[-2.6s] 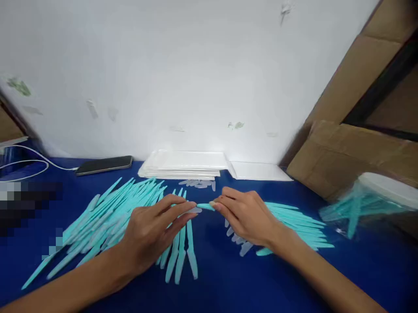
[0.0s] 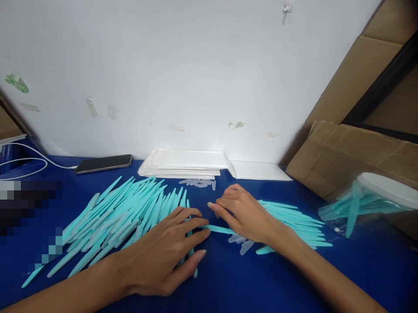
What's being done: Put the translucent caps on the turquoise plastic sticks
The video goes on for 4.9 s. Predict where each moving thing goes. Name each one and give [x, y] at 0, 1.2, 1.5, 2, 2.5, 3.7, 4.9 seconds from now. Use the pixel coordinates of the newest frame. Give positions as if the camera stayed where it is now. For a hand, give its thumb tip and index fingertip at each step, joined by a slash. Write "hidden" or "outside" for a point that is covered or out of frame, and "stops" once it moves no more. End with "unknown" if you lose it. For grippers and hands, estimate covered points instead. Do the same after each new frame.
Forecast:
turquoise plastic stick: [220, 230] [204, 258] stops
turquoise plastic stick: hidden hidden hidden [280, 206] [270, 202] [224, 195] [220, 204]
translucent cap: hidden [228, 273] [233, 267] [234, 282] [227, 280] [197, 203] [206, 201]
left hand: [201, 252]/[216, 238] [202, 265]/[221, 237] [220, 308]/[243, 279] [219, 288]/[232, 280] [218, 284]/[228, 280] [185, 209]/[196, 203] [192, 221]/[206, 216]
right hand: [212, 206]/[220, 220] [231, 188]/[222, 183] [258, 202]/[256, 194] [256, 203]/[257, 203] [259, 198]/[261, 199] [229, 197]/[223, 195] [217, 209]/[215, 199]

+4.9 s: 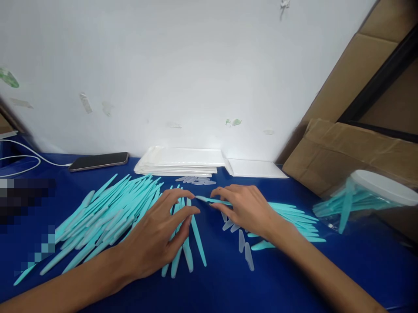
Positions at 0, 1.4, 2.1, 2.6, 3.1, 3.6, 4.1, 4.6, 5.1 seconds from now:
turquoise plastic stick: [216, 201] [195, 219] hidden hidden hidden hidden hidden hidden hidden
turquoise plastic stick: hidden [268, 198] [220, 191] [222, 197] [218, 221] [212, 208] [211, 213] [210, 206] [204, 215]
translucent cap: [202, 198] [195, 207] hidden hidden hidden hidden hidden hidden hidden
translucent cap: hidden hidden hidden [210, 199] [199, 214] [197, 209] [198, 215] [193, 208] [188, 217]
left hand: [186, 218]/[200, 213] [194, 245]/[208, 239] [196, 242]/[209, 238] [192, 235]/[208, 228] [190, 219]/[197, 215] [188, 214]/[196, 207] [191, 220]/[198, 215] [186, 214]/[192, 210] [189, 220]/[196, 218]
right hand: [212, 206]/[211, 197] [253, 193]/[258, 194] [222, 192]/[211, 182] [221, 197]/[216, 195] [220, 211]/[205, 209] [209, 210]/[216, 209] [205, 221]/[198, 199] [208, 221]/[200, 190] [211, 212]/[212, 217]

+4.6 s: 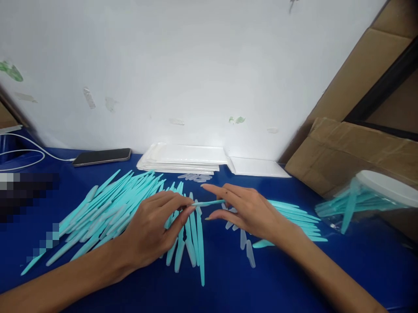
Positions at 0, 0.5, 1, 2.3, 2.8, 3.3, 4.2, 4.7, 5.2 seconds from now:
turquoise plastic stick: [201, 244] [201, 244] [201, 244] [201, 244] [201, 244] [201, 244] [213, 254] [219, 257] [215, 251]
turquoise plastic stick: hidden hidden hidden [203, 230] [203, 230] [198, 234] [188, 223] [199, 233] [196, 238]
turquoise plastic stick: [213, 203] [205, 211] [206, 206] [220, 189] [213, 218] [215, 226] [208, 237] stops
translucent cap: hidden hidden hidden [200, 212] [200, 212] [192, 216] [193, 248] [208, 253] [204, 256]
translucent cap: [196, 204] [190, 212] [194, 210] [227, 223] [227, 243] [223, 249] [229, 257] stops
left hand: [189, 211]/[195, 206] [192, 216]/[199, 214] [190, 214]/[204, 205] unknown
right hand: [211, 218]/[203, 187] [214, 209]/[214, 214] [216, 204]/[211, 203] [219, 194]/[233, 212] [214, 208]/[231, 224] [211, 212]/[229, 228] [203, 224]/[220, 227] [208, 223]/[221, 230] [204, 220]/[215, 230]

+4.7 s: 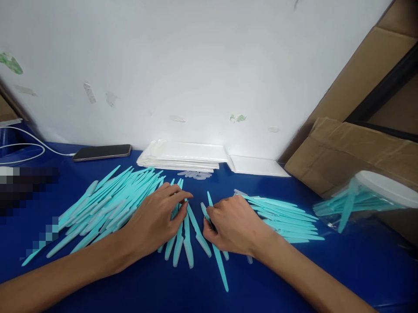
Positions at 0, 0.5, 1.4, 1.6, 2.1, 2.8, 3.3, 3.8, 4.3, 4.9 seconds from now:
turquoise plastic stick: [217, 252] [213, 247] [208, 202] [206, 220] [204, 220] [198, 223] stops
turquoise plastic stick: hidden hidden hidden hidden hidden hidden [263, 197] [258, 187] [254, 169] [225, 175]
translucent cap: [204, 210] [198, 210] [226, 212] [215, 241] [208, 246] [201, 247] stops
translucent cap: [206, 248] [196, 255] stops
left hand: [189, 203]/[193, 198] [191, 210]/[198, 203] [184, 211]/[199, 201] [186, 214]/[197, 212] [194, 243]/[213, 229] [197, 259]/[219, 237] [198, 250]/[213, 239] [196, 249]/[213, 239] [183, 198]/[188, 179] [179, 187]/[183, 179]
right hand: [207, 219]/[219, 227] [203, 217]/[214, 227] [209, 204]/[202, 204] [203, 212]/[206, 220] [206, 203]/[223, 222] [254, 193]/[251, 189] [263, 201]/[268, 202] [257, 190]/[261, 193] [253, 169]/[255, 172] [232, 178]/[225, 176]

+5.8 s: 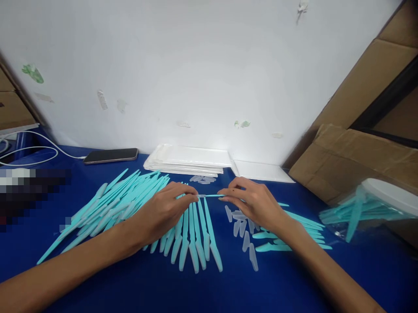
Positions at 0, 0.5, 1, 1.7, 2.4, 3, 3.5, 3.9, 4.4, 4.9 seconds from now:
turquoise plastic stick: [216, 196] [212, 207] [215, 202] [232, 209] [222, 224] stops
turquoise plastic stick: hidden hidden hidden hidden hidden [256, 197] [247, 176] [227, 184] [218, 192] [215, 199]
translucent cap: [201, 197] [203, 208] [204, 202] [242, 234] [234, 246] stops
translucent cap: hidden hidden hidden hidden hidden hidden hidden [200, 177] [202, 193] [203, 199]
left hand: [186, 199]/[198, 200] [192, 213]/[207, 215] [190, 204]/[204, 206] [191, 213]/[206, 210] [193, 210]/[204, 207] [192, 189]/[201, 186] [197, 177]/[195, 181] [195, 179]/[194, 181] [192, 199]/[197, 196] [196, 203]/[203, 200]
right hand: [226, 198]/[218, 193] [215, 211]/[208, 205] [220, 206]/[216, 202] [228, 195]/[217, 196] [248, 192]/[245, 190] [254, 197]/[257, 198] [249, 178]/[248, 179] [236, 187]/[228, 184] [230, 192]/[222, 190] [224, 202]/[216, 196]

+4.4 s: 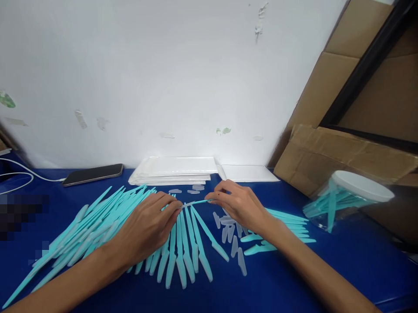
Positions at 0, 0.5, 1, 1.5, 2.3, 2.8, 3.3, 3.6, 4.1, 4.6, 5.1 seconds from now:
turquoise plastic stick: [208, 233] [208, 233] [208, 233] [208, 233] [208, 233] [208, 233] [208, 233] [208, 233] [208, 233] [208, 233] [205, 242]
turquoise plastic stick: [201, 202] [197, 209] [207, 198] [204, 224] [203, 227] [203, 227] [203, 227] [203, 227] [203, 227] [203, 227] [200, 230]
turquoise plastic stick: hidden hidden hidden hidden [234, 208] [215, 195] [201, 204] [200, 209] [201, 212] [191, 201] [182, 219]
translucent cap: [223, 254] [223, 254] [223, 254] [223, 254] [223, 254] [223, 254] [223, 254] [223, 254] [223, 254] [223, 254] [215, 263]
translucent cap: [187, 204] [187, 211] [196, 199] [219, 242] [220, 238] [220, 238] [220, 238] [220, 238] [220, 238] [220, 238] hidden
translucent cap: hidden hidden hidden hidden [189, 199] [189, 205] [190, 205] [193, 210] [193, 215] hidden hidden
left hand: [178, 212]/[183, 208] [181, 216]/[188, 211] [175, 193]/[179, 192] [178, 188]/[180, 192] [174, 208]/[191, 197] [184, 211]/[193, 198] [183, 213]/[192, 202] [187, 217]/[197, 206] [188, 221]/[195, 214] [179, 232]/[185, 236] [191, 254]/[178, 263]
right hand: [214, 200]/[207, 198] [208, 211]/[200, 205] [222, 196]/[208, 196] [213, 214]/[200, 222] [236, 210]/[239, 209] [222, 193]/[214, 192] [214, 203]/[206, 202] [210, 210]/[201, 208] [209, 208]/[205, 208] [207, 214]/[207, 209] [202, 227]/[194, 223]

